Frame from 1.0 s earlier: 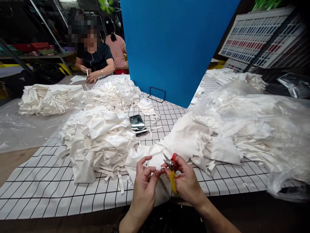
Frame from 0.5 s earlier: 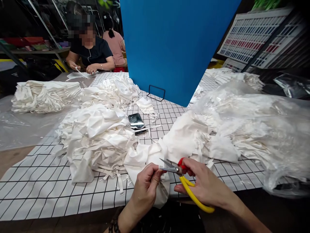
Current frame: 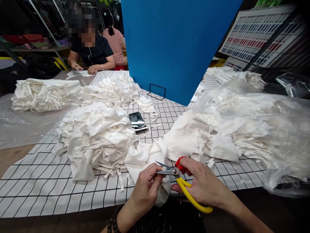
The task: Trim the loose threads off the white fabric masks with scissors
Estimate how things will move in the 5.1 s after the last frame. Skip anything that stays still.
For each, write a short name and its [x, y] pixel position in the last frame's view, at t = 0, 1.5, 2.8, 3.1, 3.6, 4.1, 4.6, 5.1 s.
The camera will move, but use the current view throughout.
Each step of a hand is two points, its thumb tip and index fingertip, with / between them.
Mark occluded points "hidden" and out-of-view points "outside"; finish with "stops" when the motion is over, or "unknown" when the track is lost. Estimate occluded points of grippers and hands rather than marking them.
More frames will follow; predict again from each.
scissors with red and yellow handles: [178, 174] [213, 141] [210, 159] [215, 161] [217, 137] [249, 148] [182, 137] [199, 172]
white fabric mask: [145, 159] [104, 137] stops
white fabric mask: [181, 135] [181, 135] [182, 137] [182, 136] [185, 136] [184, 137] [183, 140] [188, 144]
left hand: [163, 172]/[167, 178] [94, 106]/[87, 109] [194, 171]/[190, 161] [187, 162]/[188, 165] [197, 160]/[197, 168] [200, 165]/[201, 173] [177, 163]/[179, 168] [180, 161]/[183, 167]
right hand: [176, 185]/[182, 175] [206, 142]/[209, 141] [205, 164]/[209, 158] [215, 163]/[217, 163] [208, 148]/[208, 141] [239, 144]/[243, 139] [179, 144]/[180, 143] [192, 183]/[200, 175]

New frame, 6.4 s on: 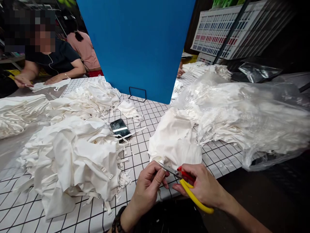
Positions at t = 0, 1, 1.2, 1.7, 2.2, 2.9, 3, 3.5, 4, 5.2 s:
scissors with red and yellow handles: [181, 177] [163, 124] [159, 139] [151, 151] [174, 134] [192, 97] [173, 100] [162, 158] [176, 161] [167, 176]
white fabric mask: [173, 148] [152, 162] [146, 166] [143, 171] [147, 165] [163, 155] [161, 164] [141, 157] [149, 163] [144, 158]
left hand: [163, 170]/[168, 178] [124, 175]/[130, 180] [127, 179]/[129, 190] [128, 167]/[130, 163] [130, 153]/[133, 150] [146, 197]/[153, 206] [159, 201]/[163, 218] [152, 167]/[157, 172] [150, 165]/[154, 171] [154, 175]/[158, 184]
right hand: [177, 187]/[188, 183] [164, 129]/[163, 123] [158, 146]/[158, 139] [155, 160]/[153, 155] [170, 141]/[169, 135] [184, 109]/[187, 97] [168, 112]/[169, 101] [155, 177]/[158, 161] [166, 174]/[172, 165] [164, 189]/[173, 179]

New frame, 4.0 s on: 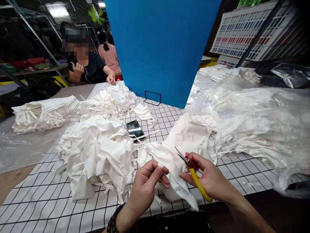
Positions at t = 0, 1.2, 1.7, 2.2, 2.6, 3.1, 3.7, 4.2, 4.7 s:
scissors with red and yellow handles: [190, 168] [181, 182] [204, 168] [211, 129] [188, 170] [185, 150] [195, 119] [168, 221] [179, 177]
white fabric mask: [164, 165] [158, 160] [170, 173] [90, 142] [99, 150] stops
white fabric mask: [191, 135] [191, 135] [191, 135] [186, 142] [197, 142] [170, 174] [179, 150] [168, 160] [166, 156]
left hand: [164, 167]/[168, 174] [168, 177]/[171, 187] [157, 166]/[159, 174] [93, 104]/[87, 116] [173, 141]/[175, 153] [163, 168]/[165, 165] [170, 146]/[168, 140] [155, 174]/[161, 176] [156, 170]/[160, 172]
right hand: [179, 179]/[186, 170] [177, 194]/[187, 186] [194, 178]/[204, 178] [208, 132]/[210, 127] [185, 172]/[185, 167] [182, 157]/[179, 148] [186, 125]/[187, 120] [177, 207]/[173, 213] [175, 183]/[175, 177]

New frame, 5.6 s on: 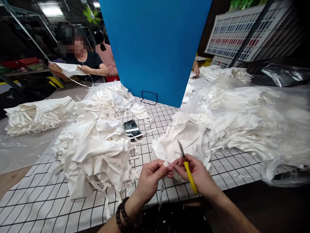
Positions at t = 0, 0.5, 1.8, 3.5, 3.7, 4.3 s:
scissors with red and yellow handles: [186, 162] [187, 177] [194, 165] [176, 124] [214, 137] [192, 165]
white fabric mask: [170, 149] [175, 148] [172, 153] [128, 155] [137, 139] [154, 158]
left hand: [169, 166]/[173, 170] [172, 169]/[175, 177] [171, 172]/[174, 182] unknown
right hand: [175, 168]/[180, 165] [182, 191]/[189, 179] [183, 174]/[191, 173] [172, 139]/[175, 133] [196, 155]/[199, 150] [177, 176]/[181, 176]

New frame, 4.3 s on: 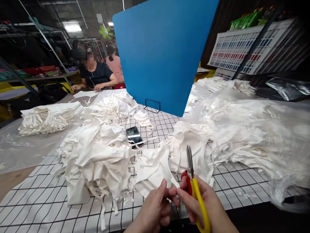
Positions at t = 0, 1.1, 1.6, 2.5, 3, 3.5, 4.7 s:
scissors with red and yellow handles: [192, 178] [159, 170] [167, 179] [171, 185] [186, 170] [185, 132] [194, 165]
white fabric mask: [154, 168] [147, 165] [150, 163] [151, 164] [152, 164] [100, 151] [95, 153]
white fabric mask: [193, 148] [193, 148] [193, 148] [193, 148] [193, 148] [182, 157] [181, 149]
left hand: [167, 178]/[178, 194] [146, 174]/[150, 180] [151, 176]/[155, 181] [155, 180]/[160, 187] [141, 173]/[145, 177] [109, 122]/[103, 125] [179, 168]/[182, 173]
right hand: [176, 189]/[181, 189] [149, 175]/[154, 171] [161, 198]/[172, 183] [164, 200]/[175, 190] [177, 180]/[187, 180] [183, 137]/[188, 134] [186, 168]/[185, 161]

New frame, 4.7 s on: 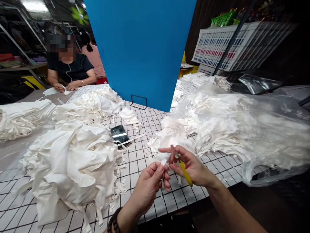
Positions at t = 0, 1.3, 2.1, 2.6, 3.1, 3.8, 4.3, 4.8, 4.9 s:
scissors with red and yellow handles: [180, 162] [173, 166] [165, 182] [167, 185] [168, 187] [143, 153] [173, 113] [160, 205] [160, 207]
white fabric mask: [167, 146] [137, 163] [150, 158] [150, 159] [150, 161] [149, 178] [135, 159] [129, 179] [132, 177]
left hand: [165, 166]/[168, 171] [135, 169]/[140, 170] [151, 181]/[156, 187] [150, 182]/[156, 188] [149, 184]/[155, 192] [156, 214]/[156, 221] [111, 168]/[112, 173] [157, 180]/[166, 191] [154, 178]/[161, 181]
right hand: [171, 166]/[171, 158] [166, 176]/[170, 171] [161, 201]/[170, 184] [162, 198]/[171, 190] [163, 197]/[175, 193] [151, 156]/[146, 152] [162, 121]/[165, 117] [170, 195]/[166, 203] [169, 201]/[167, 208]

